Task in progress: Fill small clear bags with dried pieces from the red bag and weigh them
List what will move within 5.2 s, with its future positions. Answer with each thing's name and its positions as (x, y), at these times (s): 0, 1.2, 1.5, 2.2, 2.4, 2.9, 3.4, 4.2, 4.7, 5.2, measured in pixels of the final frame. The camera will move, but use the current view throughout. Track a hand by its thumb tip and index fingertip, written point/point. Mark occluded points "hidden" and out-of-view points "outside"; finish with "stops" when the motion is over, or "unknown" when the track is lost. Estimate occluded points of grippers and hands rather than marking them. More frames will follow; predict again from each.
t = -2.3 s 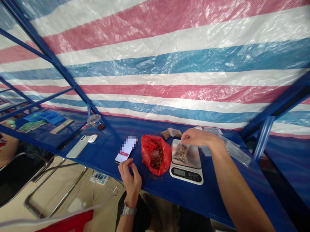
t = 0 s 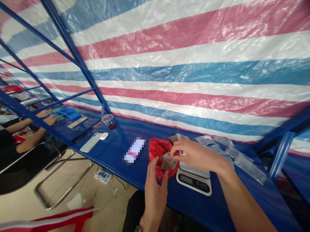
small clear bag of dried pieces: (169, 162) (192, 162) (192, 162) (191, 165) (192, 167) (170, 173) (171, 175) (176, 165) (176, 156) (190, 143)
left hand: (163, 170)/(157, 158) (142, 160)/(142, 155) (142, 161)/(142, 156) (172, 182)/(176, 178) (177, 180)/(176, 174) (168, 172)/(170, 175) (167, 172)/(168, 171) (184, 194)/(183, 184) (194, 202)/(200, 181) (199, 192)/(199, 176)
right hand: (176, 156)/(174, 161) (198, 145)/(195, 147) (199, 150)/(194, 151) (194, 157)/(194, 158) (190, 159)/(188, 160) (165, 163)/(164, 165) (162, 164)/(161, 166) (174, 153)/(168, 156) (176, 147)/(170, 150) (192, 135)/(185, 137)

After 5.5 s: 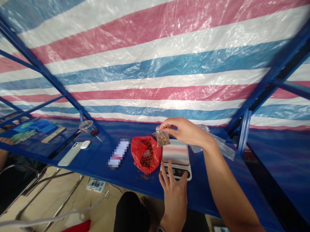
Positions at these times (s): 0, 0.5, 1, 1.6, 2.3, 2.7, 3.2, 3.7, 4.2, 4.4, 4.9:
small clear bag of dried pieces: (163, 137) (158, 142) (152, 160) (155, 166) (154, 167) (148, 166) (172, 154) (177, 154) stops
left hand: (182, 181)/(186, 172) (176, 184)/(179, 170) (152, 164)/(154, 164) (153, 167)/(153, 162) (153, 168)/(156, 165) unknown
right hand: (165, 129)/(159, 132) (159, 134)/(153, 138) (145, 151)/(141, 155) (145, 157)/(143, 160) (146, 159)/(142, 162) (148, 158)/(141, 161) (173, 148)/(166, 148) (175, 132)/(172, 131) (176, 139)/(172, 139) (176, 142)/(170, 139) (175, 146)/(169, 147)

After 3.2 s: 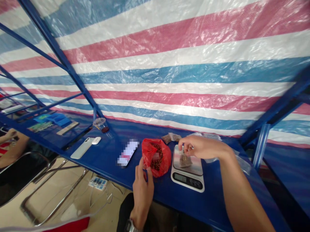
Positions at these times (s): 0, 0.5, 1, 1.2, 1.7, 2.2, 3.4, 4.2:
small clear bag of dried pieces: (185, 159) (188, 159) (188, 159) (188, 159) (187, 160) (163, 170) (159, 166) (187, 160)
left hand: (148, 168)/(143, 157) (140, 164)/(138, 157) (141, 164)/(140, 158) (142, 164)/(141, 158) (141, 168)/(142, 164) (163, 169)/(163, 168) (150, 172)/(146, 164) (140, 157)/(138, 150)
right hand: (186, 153)/(178, 152) (189, 137)/(185, 136) (189, 145)/(184, 144) (188, 147)/(181, 144) (186, 151)/(180, 152) (158, 160)/(154, 161) (163, 159)/(154, 159) (196, 144)/(189, 143)

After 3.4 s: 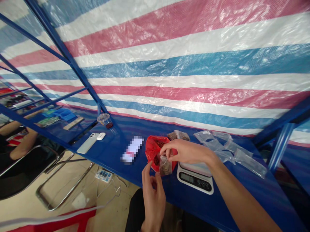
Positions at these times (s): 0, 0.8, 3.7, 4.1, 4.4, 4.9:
small clear bag of dried pieces: (165, 166) (195, 159) (193, 156) stops
left hand: (156, 171)/(151, 162) (145, 154)/(142, 147) (149, 158)/(146, 150) (143, 153)/(141, 146) stops
right hand: (170, 158)/(160, 158) (206, 143)/(198, 142) (199, 150)/(198, 152) unknown

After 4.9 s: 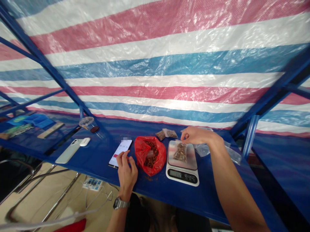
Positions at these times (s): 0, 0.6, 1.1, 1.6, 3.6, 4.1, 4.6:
small clear bag of dried pieces: (181, 152) (180, 153) (181, 155) (157, 168) (182, 156) stops
left hand: (130, 157)/(130, 150) (130, 157)/(130, 150) (129, 158)/(129, 152) (156, 162)/(163, 165) (134, 159)/(132, 156) (132, 159)/(131, 154) (131, 160)/(131, 155)
right hand: (186, 143)/(183, 144) (184, 145)/(181, 145) (185, 146)/(182, 147) (158, 155)/(156, 159) (184, 147)/(184, 150) (183, 136)/(181, 137) (183, 144)/(180, 142)

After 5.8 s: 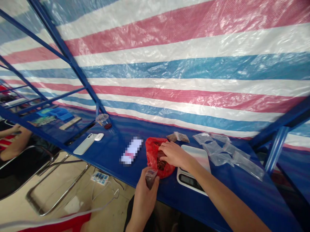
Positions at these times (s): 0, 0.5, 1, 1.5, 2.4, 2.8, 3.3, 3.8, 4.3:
small clear bag of dried pieces: (151, 178) (156, 177) (159, 171) (159, 160) (157, 162) (160, 162) (192, 158) stops
small clear plastic scoop: (160, 155) (161, 156) (163, 150) (164, 151) (165, 145) (164, 146) stops
left hand: (158, 175)/(154, 170) (164, 173)/(162, 171) (166, 165)/(164, 163) (168, 159)/(163, 151) (164, 161)/(159, 153) (169, 163)/(157, 150) (149, 160)/(144, 152) stops
right hand: (160, 158)/(159, 154) (167, 160)/(161, 160) (167, 154)/(160, 153) (167, 155)/(159, 155) (166, 148)/(160, 143) (165, 160)/(164, 163) (197, 151)/(193, 148) (195, 143)/(192, 144) (194, 146)/(191, 147)

